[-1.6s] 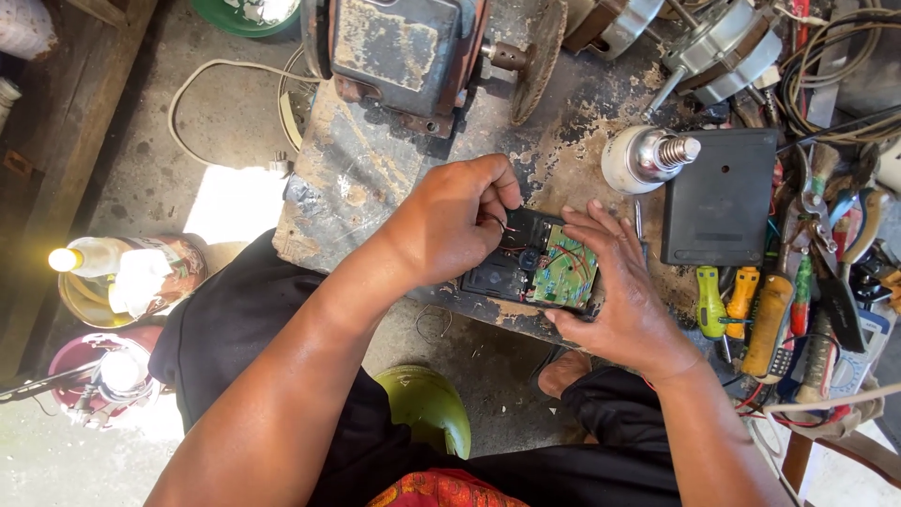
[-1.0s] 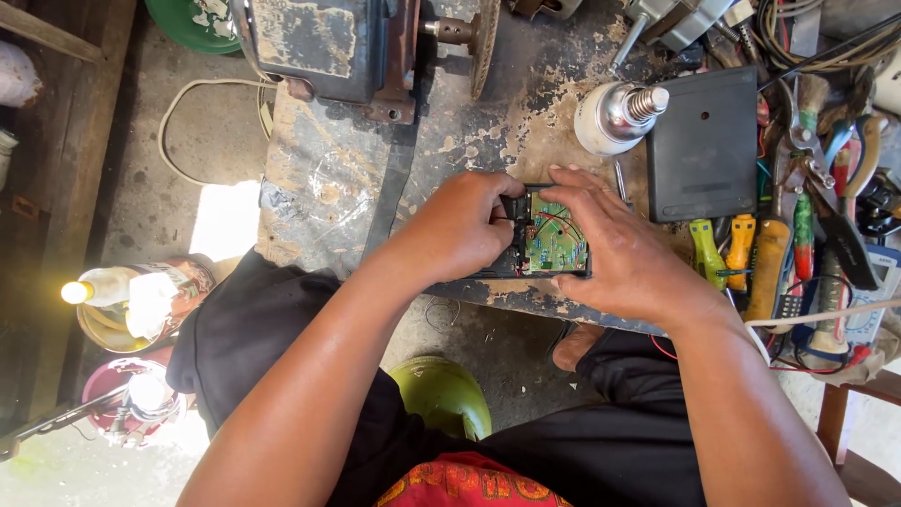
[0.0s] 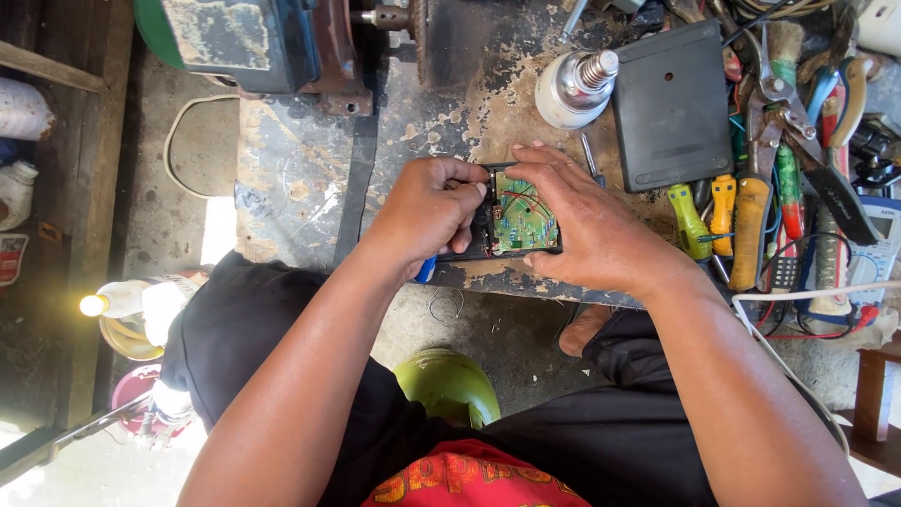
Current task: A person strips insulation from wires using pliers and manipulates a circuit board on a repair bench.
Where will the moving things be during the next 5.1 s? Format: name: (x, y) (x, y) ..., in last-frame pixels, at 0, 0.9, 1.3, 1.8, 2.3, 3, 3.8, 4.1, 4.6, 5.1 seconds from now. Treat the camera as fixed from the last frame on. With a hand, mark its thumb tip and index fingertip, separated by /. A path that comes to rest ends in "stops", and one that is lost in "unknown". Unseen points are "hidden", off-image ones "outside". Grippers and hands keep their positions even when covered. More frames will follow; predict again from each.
open black device with green circuit board: (498, 213) (498, 212) (495, 217) (481, 223) stops
small blue component with red and black wires: (428, 265) (448, 180) (463, 172) (485, 193) (453, 165) (451, 167) (452, 169) (448, 163) (461, 171) (471, 182)
left hand: (479, 191)/(488, 183) (462, 187)/(472, 191) (461, 199)/(478, 163) (481, 196)/(495, 138) (447, 176)/(448, 150) (436, 169)/(434, 180) (446, 180)/(450, 180) (445, 174)/(453, 183) (454, 170)/(461, 180) (470, 190)/(473, 188)
right hand: (542, 261)/(511, 176) (537, 261)/(510, 178) (529, 263)/(506, 180) (496, 199)/(499, 193) (478, 156)/(484, 151) (472, 160)/(469, 151) (479, 151)/(485, 163) (498, 146)/(488, 145) (487, 185)/(485, 185) (494, 184)/(494, 187)

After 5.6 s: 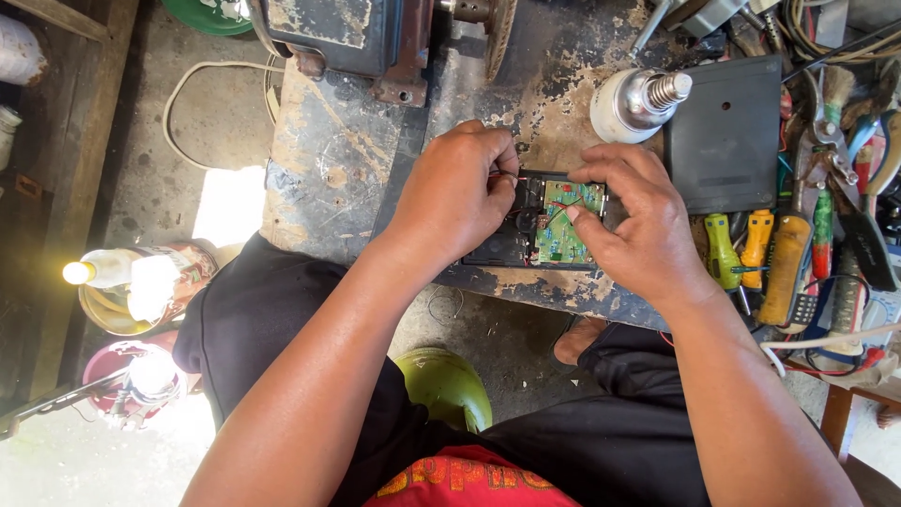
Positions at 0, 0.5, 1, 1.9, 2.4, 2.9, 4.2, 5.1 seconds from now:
open black device with green circuit board: (536, 221) (530, 226) (531, 234) (529, 239) stops
small blue component with red and black wires: (504, 173) hidden hidden (505, 171) (456, 156) (444, 157) (425, 153) (471, 211)
left hand: (502, 184)/(508, 181) (504, 190)/(508, 193) (516, 182)/(521, 199) (490, 180)/(496, 181) (450, 167)/(463, 165) (441, 170)/(446, 165) (441, 164)/(442, 163) (472, 225)/(482, 224)
right hand: (575, 205)/(572, 181) (553, 213)/(546, 206) (551, 216)/(549, 205) (562, 232)/(575, 188) (555, 279)/(567, 182) (547, 279)/(566, 195) stops

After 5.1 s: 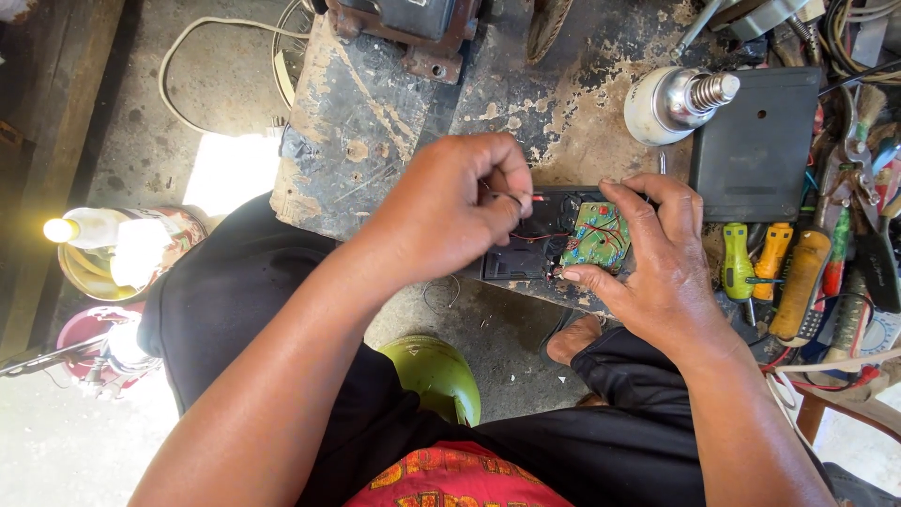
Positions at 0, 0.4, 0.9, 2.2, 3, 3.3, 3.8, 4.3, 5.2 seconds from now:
open black device with green circuit board: (562, 235) (572, 235) (570, 227) (557, 225) (603, 211) (600, 204) stops
small blue component with red and black wires: (510, 196) hidden hidden (544, 188) (559, 212) (558, 198) (558, 198) (559, 199) (566, 204)
left hand: (509, 210)/(521, 210) (548, 222)/(549, 225) (547, 184)/(548, 195) (530, 184)/(539, 183) (542, 218)/(550, 217) (544, 207)/(554, 204) (555, 206)/(558, 205) (555, 209)/(561, 206) (558, 215)/(559, 208)
right hand: (569, 271)/(603, 187) (570, 269)/(606, 186) (572, 264)/(602, 179) (576, 261)/(586, 186) (647, 216)/(637, 190) (592, 228)/(610, 208) (587, 206)/(603, 210) stops

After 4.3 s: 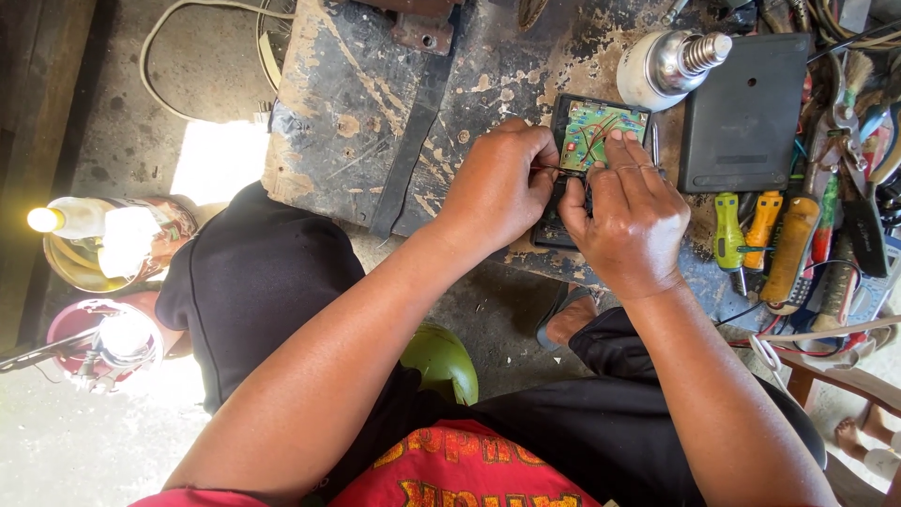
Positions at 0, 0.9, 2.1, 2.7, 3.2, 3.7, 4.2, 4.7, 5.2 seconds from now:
small blue component with red and black wires: (548, 168) (554, 171) (561, 171) (560, 170) (543, 161) (528, 149) (524, 144) (519, 148) (520, 161)
left hand: (544, 178)/(550, 175) (547, 184)/(547, 176) (551, 178)/(557, 171) (554, 180)/(557, 171) (545, 171)/(547, 169) (533, 155)/(541, 153) (527, 151)/(534, 147) (527, 155)/(535, 152) (530, 169)/(531, 168)
right hand: (580, 172)/(597, 174) (581, 179)/(594, 173) (581, 178)/(591, 173) (581, 179)/(593, 180) (581, 182)/(594, 178) (586, 205)/(592, 165) (585, 200)/(587, 162) (587, 190)/(586, 158) (587, 190)/(583, 164)

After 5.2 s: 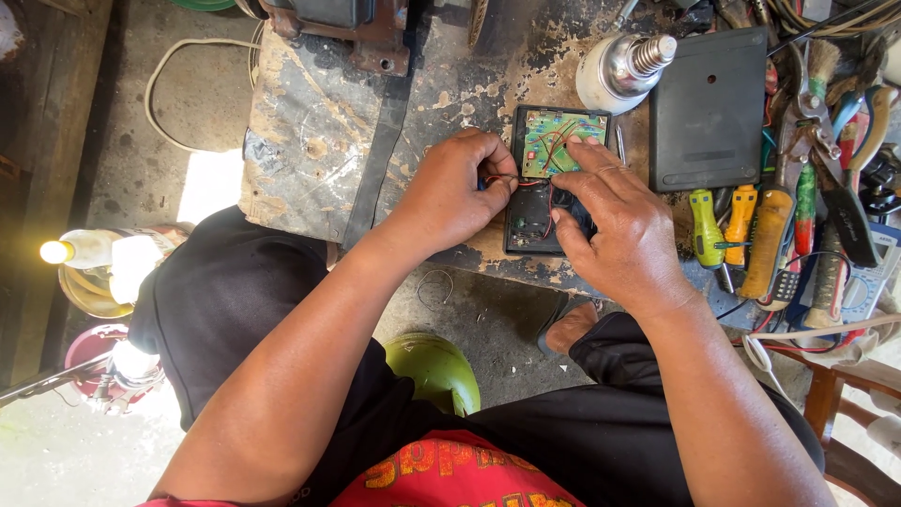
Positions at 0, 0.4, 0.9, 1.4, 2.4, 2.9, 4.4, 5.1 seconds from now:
small blue component with red and black wires: (494, 179) (494, 185) (506, 191) (509, 198) (531, 194) (526, 168) (507, 232) (514, 244)
yellow-handled cutting pliers: (788, 173) (788, 173) (788, 173) (788, 173) (788, 173) (796, 227) (598, 252) (594, 250)
left hand: (504, 187)/(505, 185) (500, 192)/(503, 196) (509, 195)/(508, 205) (514, 202)/(513, 209) (551, 205)/(552, 206) (552, 175)/(551, 176) (553, 164)/(550, 165) (555, 161)/(552, 158)
right hand: (561, 204)/(554, 180) (554, 198)/(553, 176) (547, 195)/(550, 202) (548, 199)/(546, 203) (719, 195)/(848, 129) (758, 267)/(816, 174) (591, 289)/(632, 208) (586, 326)/(586, 241)

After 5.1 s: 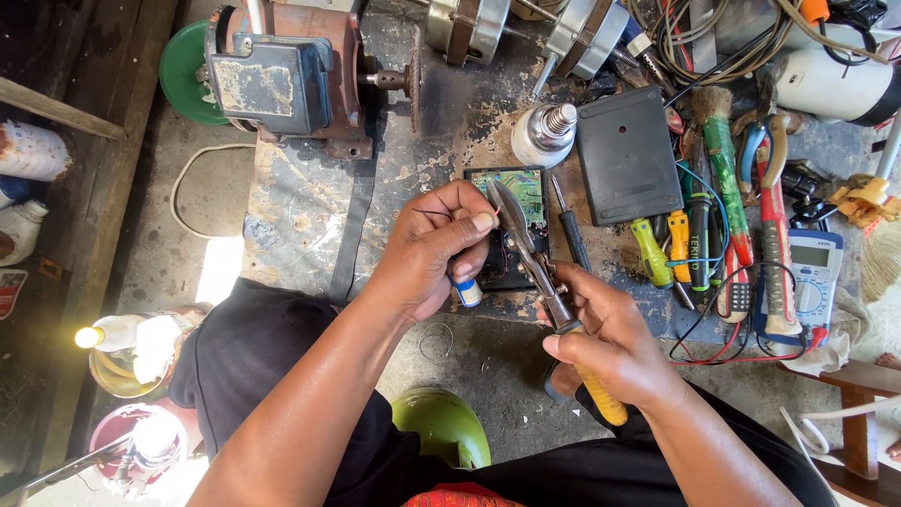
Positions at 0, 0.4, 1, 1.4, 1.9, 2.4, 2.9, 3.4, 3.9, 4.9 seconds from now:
small blue component with red and black wires: (465, 284) (464, 273) (460, 287) (461, 289) (447, 261) (442, 218) (453, 279) (456, 271) (456, 271) (460, 286)
left hand: (485, 216)/(482, 215) (475, 205)/(476, 208) (484, 220)/(482, 222) (479, 225)/(475, 223) (471, 200)/(472, 199) (474, 211)/(474, 209) (472, 216)/(466, 212) (465, 203)/(464, 205) (471, 206)/(477, 210) (468, 220)/(465, 221)
right hand: (551, 353)/(540, 279) (546, 329)/(555, 249) (539, 318)/(555, 240) (540, 336)/(536, 260) (541, 320)/(556, 241) (547, 304)/(564, 237) (533, 333)/(537, 262) (543, 335)/(548, 259) (542, 314)/(559, 237) (542, 350)/(538, 276)

